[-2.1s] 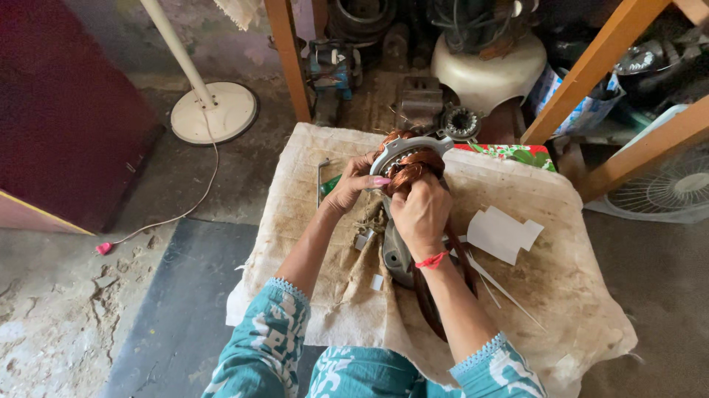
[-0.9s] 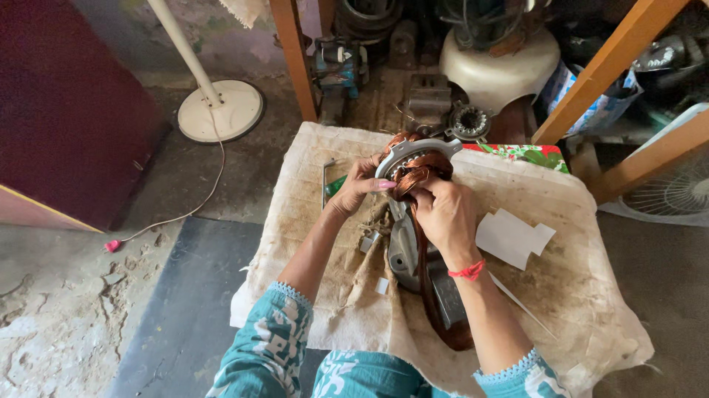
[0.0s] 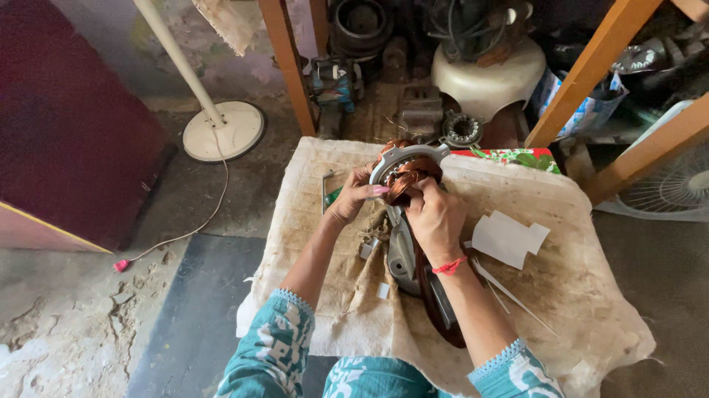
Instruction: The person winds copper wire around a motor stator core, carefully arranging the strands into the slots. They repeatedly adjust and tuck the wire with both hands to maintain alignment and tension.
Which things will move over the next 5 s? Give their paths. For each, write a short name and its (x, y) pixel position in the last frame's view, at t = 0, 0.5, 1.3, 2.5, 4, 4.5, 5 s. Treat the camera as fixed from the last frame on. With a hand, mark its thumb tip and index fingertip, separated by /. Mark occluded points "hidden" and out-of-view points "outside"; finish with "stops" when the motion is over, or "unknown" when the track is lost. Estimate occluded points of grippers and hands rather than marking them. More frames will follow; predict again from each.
long copper wire coil loop: (433, 298) (433, 289) (436, 292) (441, 275) stops
left hand: (384, 190)/(388, 179) (379, 191)/(390, 163) (383, 191)/(393, 170) (359, 198)/(373, 187) (404, 220)/(394, 188) (400, 210)/(392, 193) (397, 209)/(392, 193)
right hand: (419, 192)/(416, 187) (419, 191)/(413, 188) (414, 198)/(407, 190) (461, 211)/(454, 221) (460, 211)/(452, 216) stops

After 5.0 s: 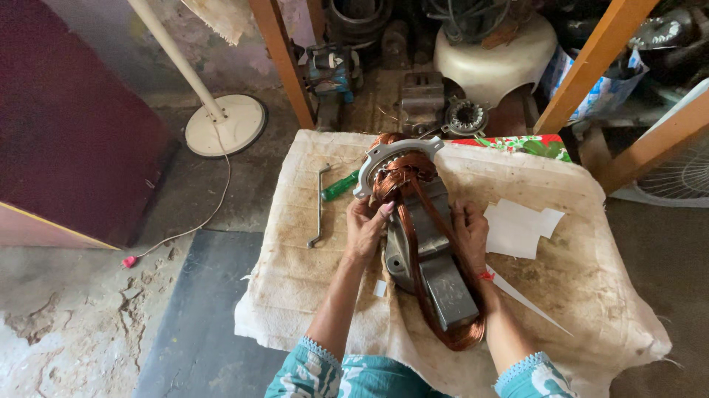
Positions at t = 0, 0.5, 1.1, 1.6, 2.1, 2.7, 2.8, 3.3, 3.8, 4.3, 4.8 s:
left hand: (392, 206)/(386, 188) (394, 203)/(383, 182) (391, 202)/(386, 181) (392, 202)/(389, 183) (391, 203)/(388, 184) (394, 207)/(386, 183) (392, 205)/(385, 183) (390, 205)/(385, 182) (391, 203)/(389, 182) (358, 203)/(364, 174) (358, 148)/(383, 144)
right hand: (458, 203)/(448, 209) (452, 126)/(432, 116) (440, 136)/(412, 137) (442, 136)/(413, 138) (442, 136)/(414, 139) (402, 195)/(434, 123) (397, 188)/(431, 125) (396, 184)/(435, 125) (394, 183)/(436, 125) (427, 184)/(436, 121) (434, 193)/(455, 135)

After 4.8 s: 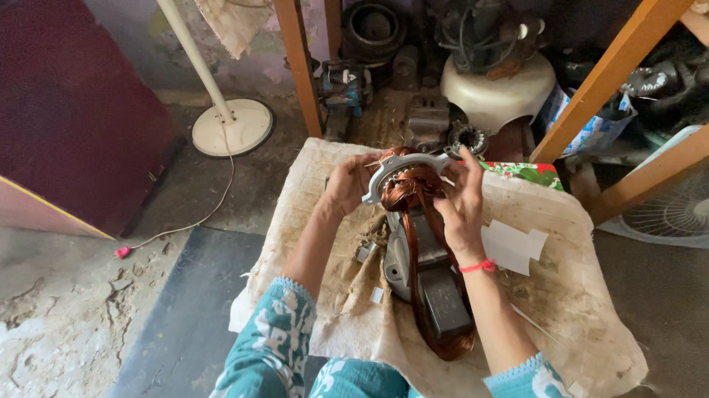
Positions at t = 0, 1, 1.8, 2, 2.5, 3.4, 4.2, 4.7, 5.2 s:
long copper wire coil loop: (436, 281) (417, 216) (447, 288) (457, 292) (443, 278) (504, 254) (474, 265) (487, 277) (447, 264)
left hand: (366, 155)/(389, 153) (383, 148)/(402, 136) (384, 153)/(400, 140) (387, 154)/(398, 144) (390, 157)/(398, 154) (383, 159)/(395, 152) (390, 155)/(395, 151) (387, 157)/(393, 153) (374, 165)/(376, 156)
right hand: (437, 201)/(460, 149) (413, 213)/(427, 199) (439, 228)/(437, 220) (454, 236)/(448, 224) (457, 284)/(453, 266) (608, 276)/(594, 254) (498, 260)/(536, 232) (418, 241)/(420, 218) (508, 183)/(511, 160)

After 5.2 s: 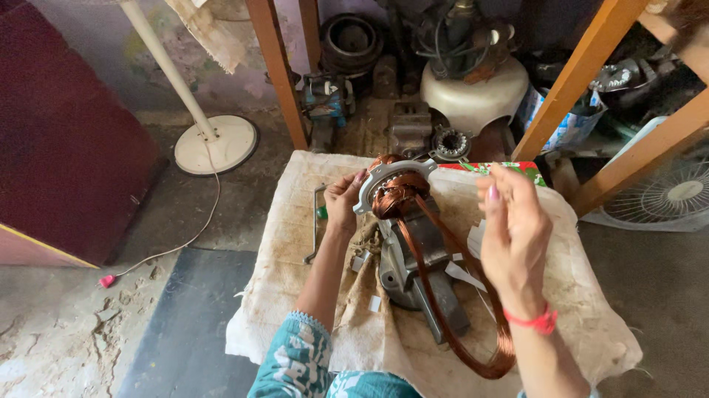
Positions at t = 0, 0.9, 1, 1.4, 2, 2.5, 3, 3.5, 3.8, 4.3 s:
left hand: (364, 179)/(365, 170) (386, 174)/(395, 167) (385, 176)/(394, 167) (382, 178)/(390, 167) (376, 184)/(372, 182) (361, 167)/(362, 182) (382, 168)/(394, 162) (391, 169)/(400, 161) (392, 172)/(405, 164) (396, 172)/(404, 172)
right hand: (495, 190)/(495, 167) (442, 175)/(429, 144) (437, 175)/(427, 140) (444, 155)/(432, 149) (426, 201)/(415, 200) (420, 202)/(411, 199) (428, 198)/(438, 145) (422, 188)/(426, 149) stops

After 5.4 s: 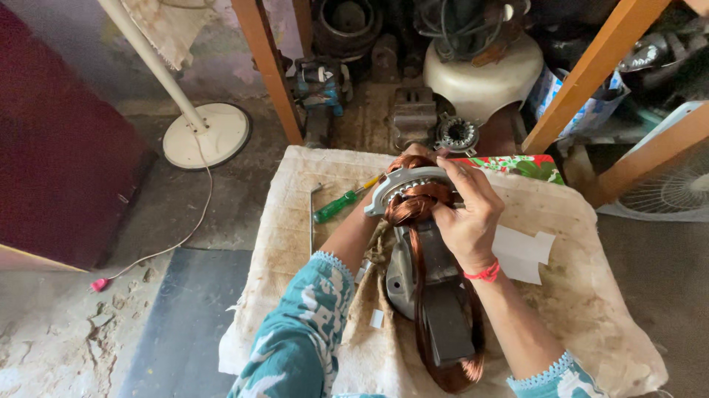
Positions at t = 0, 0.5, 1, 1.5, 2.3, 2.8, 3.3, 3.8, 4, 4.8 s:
motor stator with copper windings: (412, 191) (418, 188) (438, 175) (439, 187) (443, 224) (432, 187) (424, 182) (433, 200) stops
long copper wire coil loop: (446, 307) (446, 307) (459, 299) (471, 354) outside (445, 384) (408, 333) (396, 333) (396, 332) (418, 329)
left hand: (427, 170)/(439, 152) (430, 155)/(447, 152) (386, 137)/(401, 138) (400, 183)/(384, 148) (425, 199)/(405, 217) (416, 144)/(375, 170) (417, 140)/(372, 164) (440, 164)/(401, 169) (448, 162)/(401, 165) (464, 176)/(426, 161)
right hand: (436, 196)/(443, 159) (441, 191)/(452, 158) (459, 183)/(468, 151) (451, 187)/(457, 171) (454, 233)/(453, 216) (485, 274)/(446, 255) (463, 297)/(427, 290) (442, 296)/(417, 298) (442, 295)/(417, 299) (465, 284)/(434, 288)

